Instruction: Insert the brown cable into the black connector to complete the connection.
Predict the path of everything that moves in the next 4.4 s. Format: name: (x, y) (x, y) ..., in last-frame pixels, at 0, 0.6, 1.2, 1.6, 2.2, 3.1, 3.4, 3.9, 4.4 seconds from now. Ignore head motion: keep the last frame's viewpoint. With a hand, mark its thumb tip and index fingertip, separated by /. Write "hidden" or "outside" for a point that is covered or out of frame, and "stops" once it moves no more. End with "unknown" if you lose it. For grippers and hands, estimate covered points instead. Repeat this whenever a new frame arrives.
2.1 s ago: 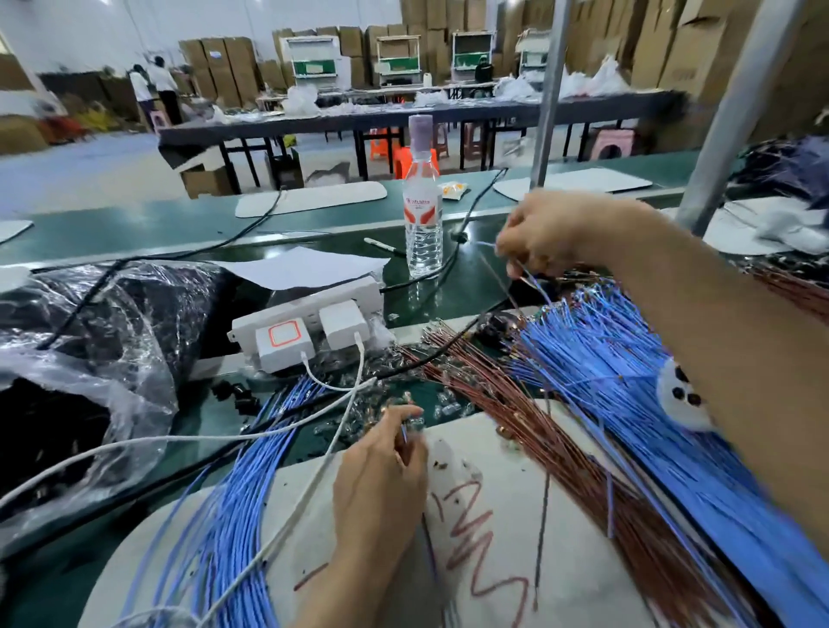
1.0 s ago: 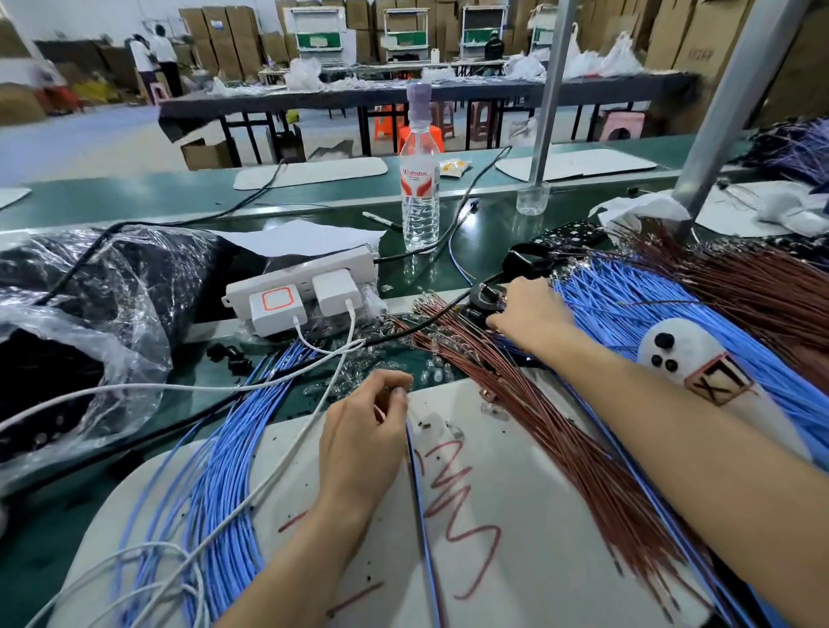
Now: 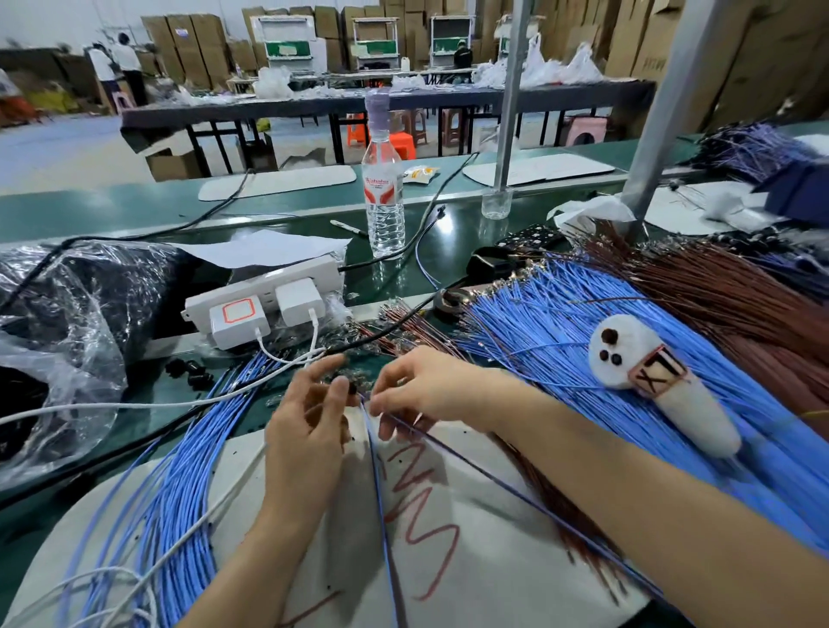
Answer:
blue and brown cable pair with black connector: (505, 489) (488, 467) (438, 527) (421, 528) (423, 537) stops
blue and brown cable pair with black connector: hidden hidden hidden hidden (519, 365) (415, 449) (450, 513) (345, 594) (335, 564)
left hand: (341, 376)/(349, 359) (382, 405)/(378, 389) (362, 393)/(351, 362) (387, 412)/(372, 361) (367, 390)/(373, 375) (282, 365)/(301, 373) (284, 368)/(289, 360) (362, 391)/(328, 380) (380, 406)/(386, 383)
right hand: (372, 406)/(375, 413) (389, 396)/(392, 407) (455, 344)/(460, 357) (489, 318)/(490, 321) (476, 256)/(469, 241) (457, 436)/(473, 453) (455, 494)/(464, 497) (369, 371)/(389, 401) (376, 378)/(390, 421)

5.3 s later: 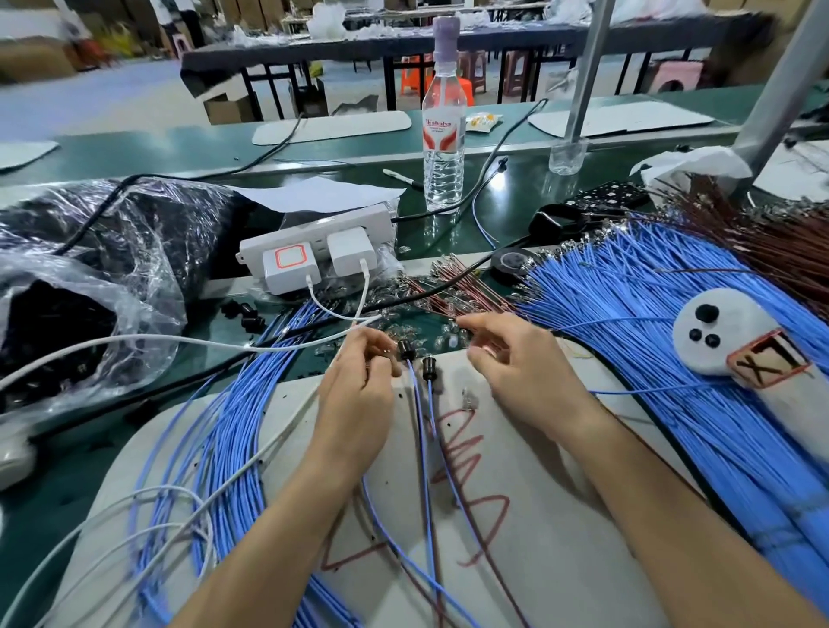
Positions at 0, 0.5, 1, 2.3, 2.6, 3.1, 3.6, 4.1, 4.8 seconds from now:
blue and brown cable pair with black connector: (461, 499) (430, 508) (415, 527) (430, 487) stops
blue and brown cable pair with black connector: (382, 531) (379, 536) (373, 539) (449, 481) stops
single blue cable: hidden hidden hidden hidden hidden (477, 241) (453, 224) (530, 295) (470, 323)
white controller with label: (767, 363) (767, 363) (767, 363) (767, 363) (767, 363) (723, 361) (696, 369) hidden hidden
left hand: (383, 351)/(399, 351) (428, 381)/(441, 352) (461, 381)/(457, 370) (566, 362)/(576, 355) (550, 291)/(552, 297) (392, 199)/(397, 197) (375, 326)/(404, 283) (171, 395)/(194, 384) (252, 398)/(253, 389)
right hand: (472, 346)/(449, 323) (438, 357)/(429, 351) (452, 367)/(462, 368) (668, 287)/(651, 298) (580, 293)/(584, 251) (579, 281)/(569, 299) (560, 281)/(554, 280) (508, 294)/(515, 301) (404, 342)/(397, 349)

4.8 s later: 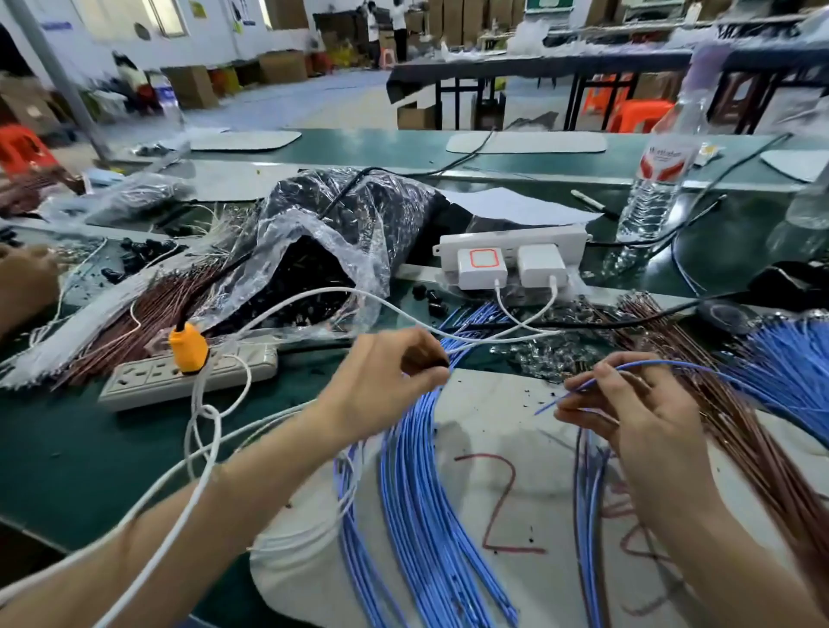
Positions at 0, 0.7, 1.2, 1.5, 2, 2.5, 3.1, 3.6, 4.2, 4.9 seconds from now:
single blue cable: (693, 368) (652, 325) (527, 370) (528, 359) (530, 352) (531, 355) (409, 295) (452, 308) (479, 322) (481, 322)
single brown cable: hidden hidden hidden hidden (713, 354) (523, 313) (511, 333) (506, 324) (518, 333) (483, 341)
left hand: (444, 372)/(449, 365) (528, 371)/(568, 376) (542, 354)/(565, 388) (543, 356)/(574, 376) (549, 368)/(564, 313) (541, 341)/(566, 358) (431, 304)/(456, 287) (481, 321)/(497, 293) (517, 343)/(534, 317) (509, 347)/(545, 345)
right hand: (601, 365)/(597, 370) (558, 386)/(542, 395) (704, 373)/(702, 366) (717, 383)/(713, 385) (766, 336)/(763, 305) (576, 380)/(574, 381) (647, 360)/(639, 367) (607, 395)/(613, 398) (577, 452)/(546, 463) (570, 442)/(554, 450)

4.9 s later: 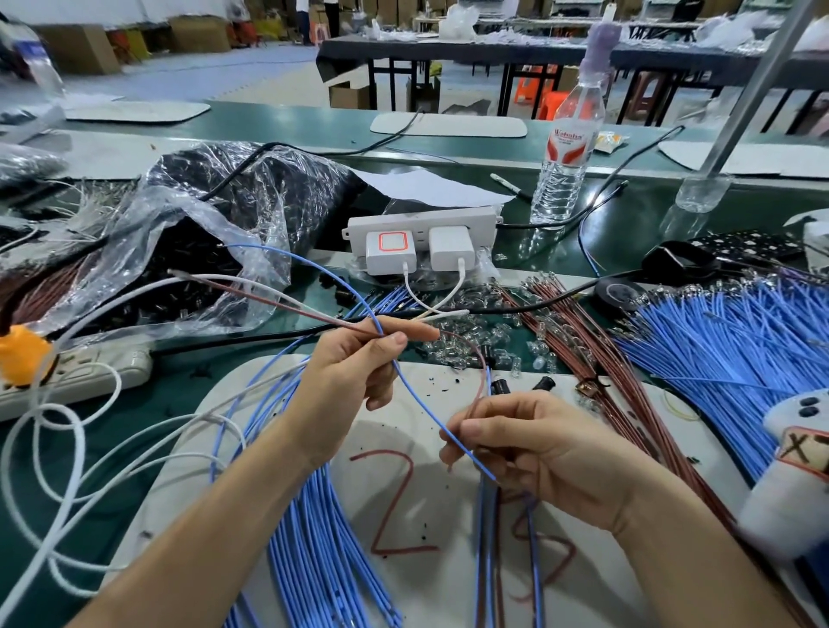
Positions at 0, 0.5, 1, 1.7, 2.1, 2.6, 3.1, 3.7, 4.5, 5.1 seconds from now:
single blue cable: (369, 311) (372, 317) (349, 325) (589, 303) (572, 317) (559, 319) (556, 320) (563, 314) (567, 319) (580, 338)
single brown cable: (369, 331) (347, 332) (385, 308) (550, 306) (548, 305) (582, 310) (584, 316) (604, 340) (612, 335) (608, 340)
small black connector: hidden hidden (320, 327) (450, 368) (458, 374) (458, 374) (462, 383) (473, 393) (474, 390) (462, 386)
left hand: (402, 337)/(438, 333) (399, 337)/(436, 334) (336, 290)/(360, 261) (458, 386)/(476, 355) (466, 387)/(481, 354) (468, 386)/(477, 357) (474, 392)/(481, 344) (482, 398)/(490, 372) (480, 397)/(489, 375) (479, 397)/(475, 367)
right hand: (458, 435)/(443, 444) (458, 456)/(431, 456) (456, 471)/(447, 481) (535, 327)/(536, 331) (513, 338)/(520, 340) (491, 351)/(498, 347) (480, 365)/(484, 352) (496, 361)/(491, 368) (492, 360)/(494, 370) (471, 377)/(474, 385)

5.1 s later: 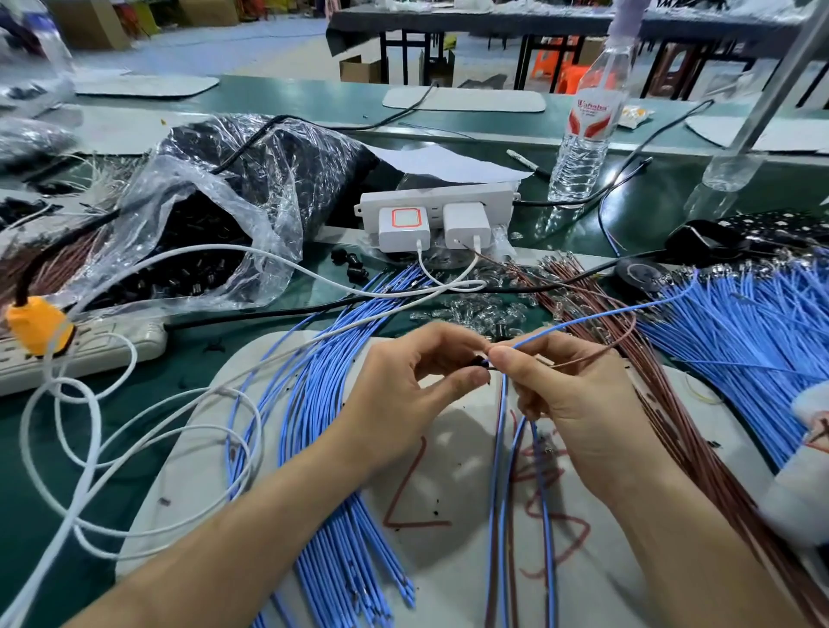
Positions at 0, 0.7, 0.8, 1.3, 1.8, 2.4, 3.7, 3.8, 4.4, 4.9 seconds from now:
single blue cable: (602, 315) (592, 332) (593, 337) (566, 327) (495, 294) (380, 294) (387, 291) (385, 290) (395, 283) (395, 277)
single brown cable: (632, 317) (615, 336) (616, 337) (638, 324) (660, 292) (556, 251) (534, 249) (531, 247) (592, 235) (655, 225)
small black connector: (478, 363) (471, 360) (470, 362) hidden hidden (490, 352) (490, 351) (487, 347) (492, 367) (496, 376)
left hand: (495, 373)/(491, 343) (483, 366)/(479, 350) (483, 369)/(481, 351) (432, 343)/(450, 337) (331, 323)/(331, 300) (480, 356)/(488, 338) (466, 350)/(482, 338) (466, 353)/(486, 313) (493, 376)/(504, 347) (496, 381)/(502, 356)
right hand: (487, 353)/(489, 362) (493, 360)/(486, 360) (487, 362)/(484, 363) (518, 337)/(522, 324) (622, 289)/(638, 282) (458, 358)/(476, 334) (465, 359)/(469, 334) (465, 357)/(469, 331) (569, 286)/(522, 278) (555, 300)/(525, 277)

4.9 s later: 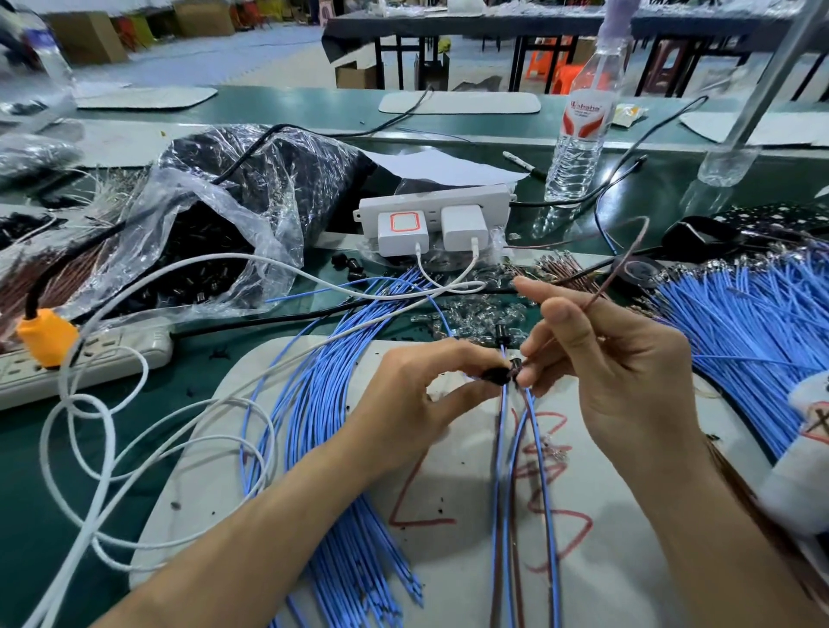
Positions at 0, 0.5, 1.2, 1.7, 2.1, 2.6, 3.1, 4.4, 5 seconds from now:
single blue cable: (395, 281) (381, 297) (389, 314) (351, 308) (351, 314) (386, 317) (390, 310) (408, 317) (410, 317)
single brown cable: (644, 225) (713, 337) (508, 235) (449, 442) (448, 463) (459, 475) (452, 477) (407, 495) (406, 498)
small black connector: (496, 375) (496, 369) (472, 338) (414, 303) (432, 318) (481, 344) (484, 359) (497, 379) (495, 380)
left hand: (497, 380)/(501, 355) (497, 375)/(503, 351) (471, 346)/(477, 332) (409, 300)/(430, 303) (430, 318)/(449, 316) (490, 357)/(489, 341) (497, 372)/(501, 341) (504, 389)/(513, 359) (506, 391)/(513, 360)
right hand: (550, 300)/(521, 278) (516, 316)/(497, 289) (470, 362)/(471, 328) (448, 532)/(424, 529) (450, 577)/(469, 593) (461, 368)/(487, 374) (469, 377)/(480, 379) (487, 382)/(483, 382) (491, 379)/(486, 387)

